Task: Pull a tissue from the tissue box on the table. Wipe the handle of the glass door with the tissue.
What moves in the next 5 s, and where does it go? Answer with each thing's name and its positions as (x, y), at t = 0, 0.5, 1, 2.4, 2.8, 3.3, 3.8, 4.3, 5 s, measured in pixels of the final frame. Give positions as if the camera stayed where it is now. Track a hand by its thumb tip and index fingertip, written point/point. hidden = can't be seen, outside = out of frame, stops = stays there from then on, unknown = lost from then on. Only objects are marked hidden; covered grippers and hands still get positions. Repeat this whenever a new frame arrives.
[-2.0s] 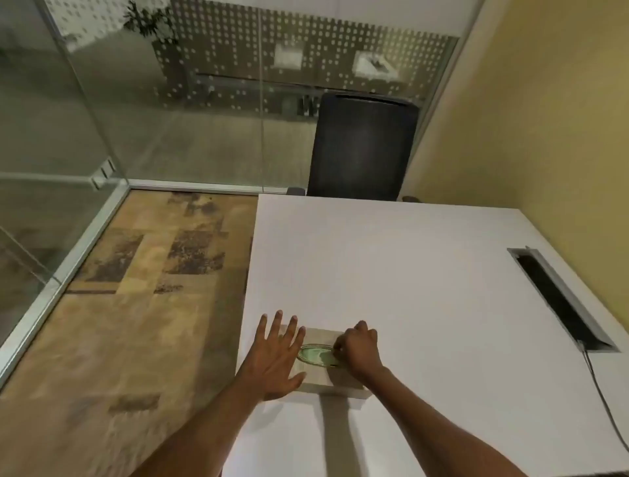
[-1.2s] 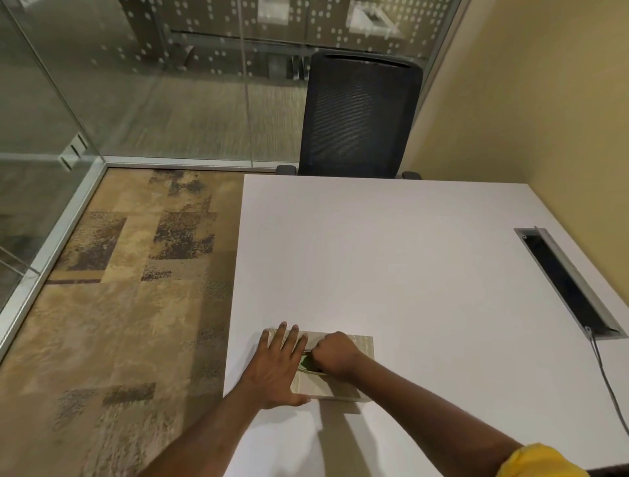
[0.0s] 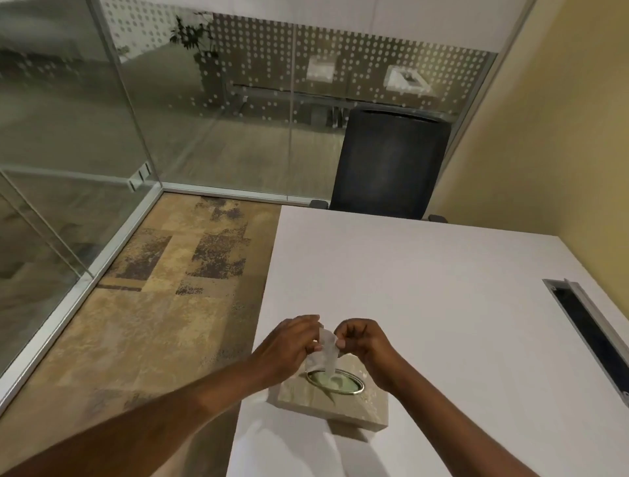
white paper tissue: (325, 354) (120, 366) hidden hidden hidden hidden hidden hidden hidden
left hand: (313, 341)/(319, 335) (97, 350)/(93, 368) unknown
right hand: (335, 349)/(335, 346) (111, 340)/(132, 316) unknown

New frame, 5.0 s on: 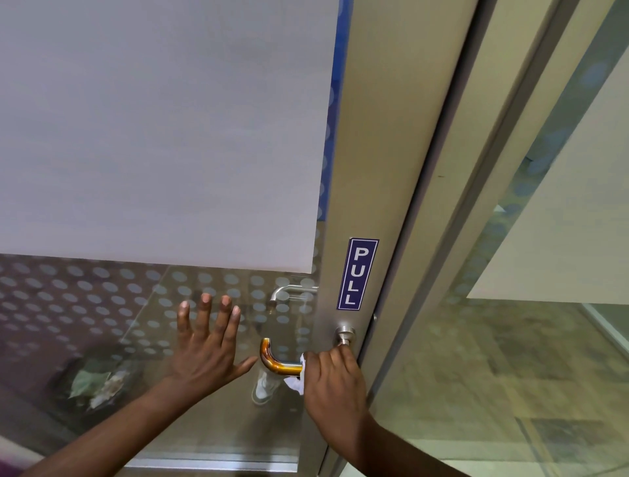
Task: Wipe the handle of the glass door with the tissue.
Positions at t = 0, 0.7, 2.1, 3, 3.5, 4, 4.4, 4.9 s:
white paper tissue: (298, 377) (253, 359) (326, 388) (297, 364) (250, 335) (245, 362) (302, 386) (359, 358)
left hand: (255, 351)/(236, 296) (249, 343)/(232, 299) (240, 343)/(226, 303) stops
right hand: (293, 375)/(314, 361) (275, 350)/(278, 357) (330, 366)/(312, 365) (289, 367)/(278, 374) (262, 347)/(259, 328) (252, 364)/(248, 367) (311, 386)/(312, 392) (346, 364)/(354, 344)

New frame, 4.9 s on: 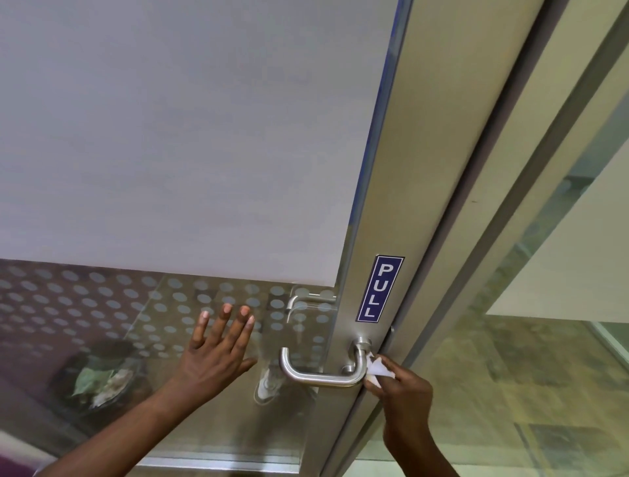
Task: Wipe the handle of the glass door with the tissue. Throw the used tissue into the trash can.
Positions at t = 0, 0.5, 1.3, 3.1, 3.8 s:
white paper tissue: (376, 370) (332, 394) (275, 356) (355, 385) (210, 397)
left hand: (255, 349)/(250, 310) (255, 350)/(250, 310) (262, 348)/(250, 310) (258, 353)/(248, 311) (177, 386)/(177, 323)
right hand: (364, 375)/(371, 355) (321, 385)/(332, 370) (267, 358)/(268, 347) (349, 385)/(344, 388) (198, 400)/(201, 406)

